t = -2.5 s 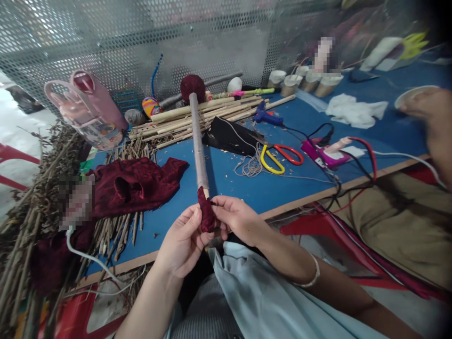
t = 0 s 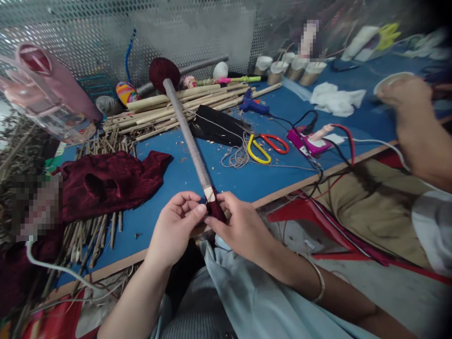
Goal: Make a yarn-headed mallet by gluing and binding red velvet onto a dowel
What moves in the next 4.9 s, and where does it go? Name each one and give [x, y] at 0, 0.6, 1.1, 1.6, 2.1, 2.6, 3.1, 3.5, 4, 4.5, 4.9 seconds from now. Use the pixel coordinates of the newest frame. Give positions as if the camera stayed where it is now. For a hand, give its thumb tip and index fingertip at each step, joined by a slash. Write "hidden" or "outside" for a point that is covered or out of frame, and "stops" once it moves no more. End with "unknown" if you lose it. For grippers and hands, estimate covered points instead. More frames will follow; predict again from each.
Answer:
grey-wrapped dowel with maroon yarn head: [186, 134] [194, 129] [189, 132] [173, 137] [174, 138] [166, 140] [175, 136] [187, 141] [198, 141] [211, 141] [214, 140]
small red velvet piece: [215, 211] [216, 209] [206, 203] [183, 218] [180, 218] [169, 223] [169, 223] [165, 224] [175, 224] [181, 219] [179, 216]
thin grey string: [282, 167] [225, 186] [215, 190] [216, 197] [227, 178] [209, 171] [284, 168] stops
left hand: [207, 205]/[199, 201] [208, 200]/[192, 192] [207, 193]/[209, 200] [179, 197]/[189, 202] [180, 199]/[186, 202] [169, 206]/[174, 206] [183, 210]/[155, 191] [178, 231]/[150, 200] [176, 224]/[166, 201] [165, 232]/[170, 225] [182, 219]/[188, 223]
right hand: [208, 217]/[213, 204] [213, 201]/[215, 202] [202, 211]/[201, 202] [227, 220]/[229, 227] [261, 173]/[252, 185] [226, 152]/[224, 143] [168, 208]/[171, 209] [167, 211]/[166, 201] [176, 221]/[179, 212] [180, 221]/[189, 209] [183, 225]/[187, 209]

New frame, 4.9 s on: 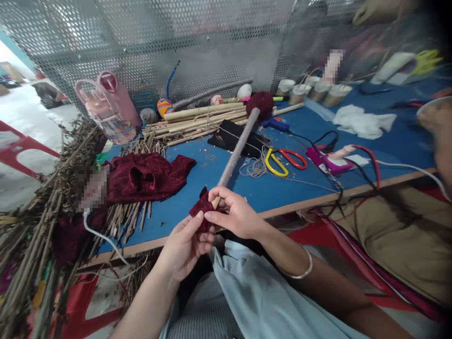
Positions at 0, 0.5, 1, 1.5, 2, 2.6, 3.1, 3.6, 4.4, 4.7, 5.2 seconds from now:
grey-wrapped dowel with maroon yarn head: [239, 149] [234, 147] [234, 145] [224, 147] [223, 151] [220, 153] [221, 156] [223, 154] [226, 153] [227, 152] [230, 155]
small red velvet piece: [202, 209] [201, 208] [202, 207] [192, 217] [190, 217] [183, 213] [188, 212] [187, 215] [191, 218] [197, 212] [201, 214]
left hand: [205, 211]/[208, 217] [202, 210]/[205, 211] [208, 209]/[206, 213] [196, 215]/[193, 218] [187, 211]/[182, 203] [179, 215]/[173, 208] [192, 229]/[190, 235] [190, 225]/[189, 218] [188, 212]/[187, 219] [199, 223]/[196, 218] [199, 230]/[204, 228]
right hand: [206, 216]/[210, 204] [214, 216]/[214, 214] [206, 201]/[209, 206] [205, 184]/[205, 185] [202, 192]/[208, 190] [195, 224]/[189, 222] [202, 228]/[190, 217] [199, 226]/[192, 220] [197, 221]/[191, 216] [199, 220]/[190, 195] [209, 215]/[203, 219]

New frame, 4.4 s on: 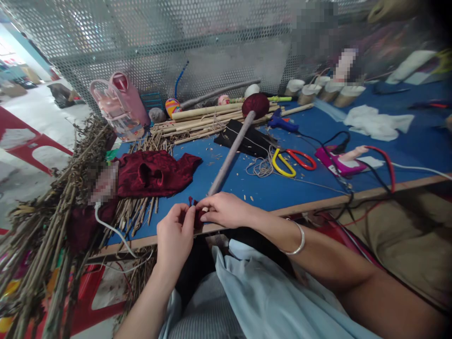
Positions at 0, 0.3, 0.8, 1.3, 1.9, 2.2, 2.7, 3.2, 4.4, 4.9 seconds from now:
grey-wrapped dowel with maroon yarn head: [233, 152] [234, 151] [238, 154] [234, 154] [227, 149] [222, 149] [224, 150] [225, 148] [226, 148] [221, 152]
small red velvet piece: [197, 215] [203, 210] [207, 211] [205, 213] [194, 211] [200, 218] [206, 217] [206, 211] [201, 206] [197, 209]
thin grey string: [311, 183] [311, 183] [311, 183] [212, 199] [214, 203] [217, 199] [312, 181] stops
left hand: [194, 208]/[193, 216] [204, 220]/[202, 215] [204, 227]/[209, 225] [205, 224]/[207, 218] [199, 212]/[194, 207] [199, 215]/[202, 209] [205, 204]/[206, 212] [204, 208]/[206, 204] [202, 208]/[204, 202] [203, 209]/[200, 204]
right hand: [203, 218]/[197, 213] [205, 218]/[196, 192] [215, 212]/[209, 216] [213, 214]/[215, 218] [218, 210]/[229, 213] [209, 194]/[207, 200] [208, 196]/[209, 203] [206, 193]/[207, 198] [206, 201]/[207, 204] [294, 140]/[293, 135]

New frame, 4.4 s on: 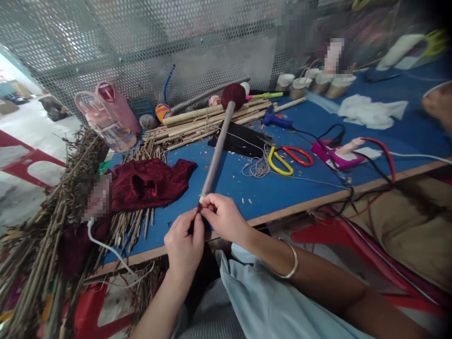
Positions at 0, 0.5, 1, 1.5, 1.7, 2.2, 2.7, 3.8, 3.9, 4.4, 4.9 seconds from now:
grey-wrapped dowel with maroon yarn head: [218, 152] [214, 155] [215, 150] [211, 148] [212, 147] [213, 149] [213, 149] [216, 146] [216, 145] [217, 145] [214, 143]
small red velvet piece: [197, 215] [193, 218] [193, 214] [189, 212] [193, 209] [192, 210] [193, 210] [192, 211] [192, 211] [192, 215] [190, 209]
blue hot glue gun: [275, 120] [275, 120] [271, 114] [276, 149] [247, 190] [225, 195] [227, 191] [271, 116] [276, 119] stops
thin grey string: [307, 180] [307, 180] [307, 180] [307, 180] [307, 180] [307, 180] [307, 180] [307, 180] [307, 180] [307, 180] [272, 186]
left hand: [199, 217]/[200, 210] [199, 218]/[196, 212] [197, 216]/[192, 210] [194, 213]/[185, 201] [196, 213]/[177, 197] [197, 214]/[172, 196] [197, 214]/[173, 196] unknown
right hand: [203, 209]/[204, 212] [287, 138]/[286, 132] [276, 126]/[276, 118] [274, 179]/[266, 178] [253, 206]/[245, 209] [234, 201]/[231, 205] [235, 199]/[229, 197] [280, 119]/[278, 107] [270, 123]/[273, 103] [196, 196]/[188, 197] [197, 197]/[204, 200]

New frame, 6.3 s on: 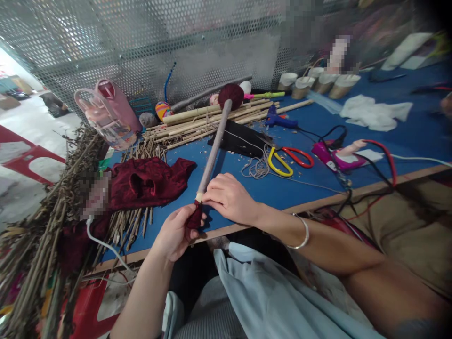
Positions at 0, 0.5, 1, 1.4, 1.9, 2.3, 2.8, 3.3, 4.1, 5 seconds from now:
grey-wrapped dowel with maroon yarn head: [215, 149] [220, 151] [217, 149] [213, 147] [215, 150] [205, 152] stops
small red velvet piece: [195, 217] [195, 211] [198, 209] [197, 210] [198, 215] [182, 211] stops
blue hot glue gun: [279, 120] [279, 120] [279, 120] [279, 120] [279, 120] [279, 120] [279, 120] [279, 120] [279, 120] [269, 110]
thin grey string: [209, 200] [247, 200] [248, 200] [212, 196] [213, 199] [205, 197] [228, 199] stops
left hand: [196, 205]/[201, 209] [200, 208]/[203, 215] [203, 205]/[204, 216] [198, 200]/[204, 211] [181, 200]/[202, 205] [162, 222]/[166, 222] unknown
right hand: [202, 201]/[203, 203] [200, 205]/[211, 214] [201, 203]/[207, 211] [213, 186]/[216, 203] [210, 204]/[207, 198] [207, 207]/[204, 194] [143, 227]/[139, 157] [226, 112]/[218, 86] [221, 176]/[218, 170] [267, 125]/[267, 134]

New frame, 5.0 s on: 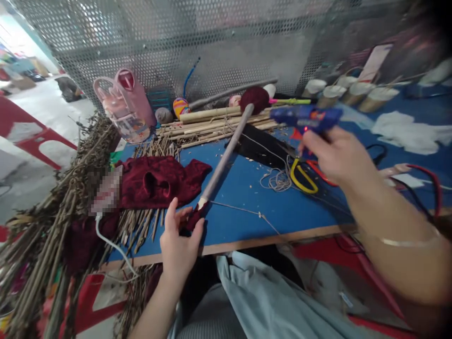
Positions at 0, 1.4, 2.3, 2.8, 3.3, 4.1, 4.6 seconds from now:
blue hot glue gun: [307, 119] [236, 206] [293, 183] [363, 85] [302, 121] [306, 129] [306, 129]
left hand: [200, 219]/[175, 197] [202, 222]/[176, 197] [201, 227]/[190, 205] [177, 224]/[160, 210] [186, 227]/[186, 218] [192, 227]/[198, 215] [203, 227]/[184, 199]
right hand: [304, 135]/[299, 145] [242, 215]/[234, 210] [298, 193]/[279, 194] [346, 126]/[347, 112] [302, 125]/[305, 114] [207, 205]/[203, 210] [217, 183]/[210, 180]

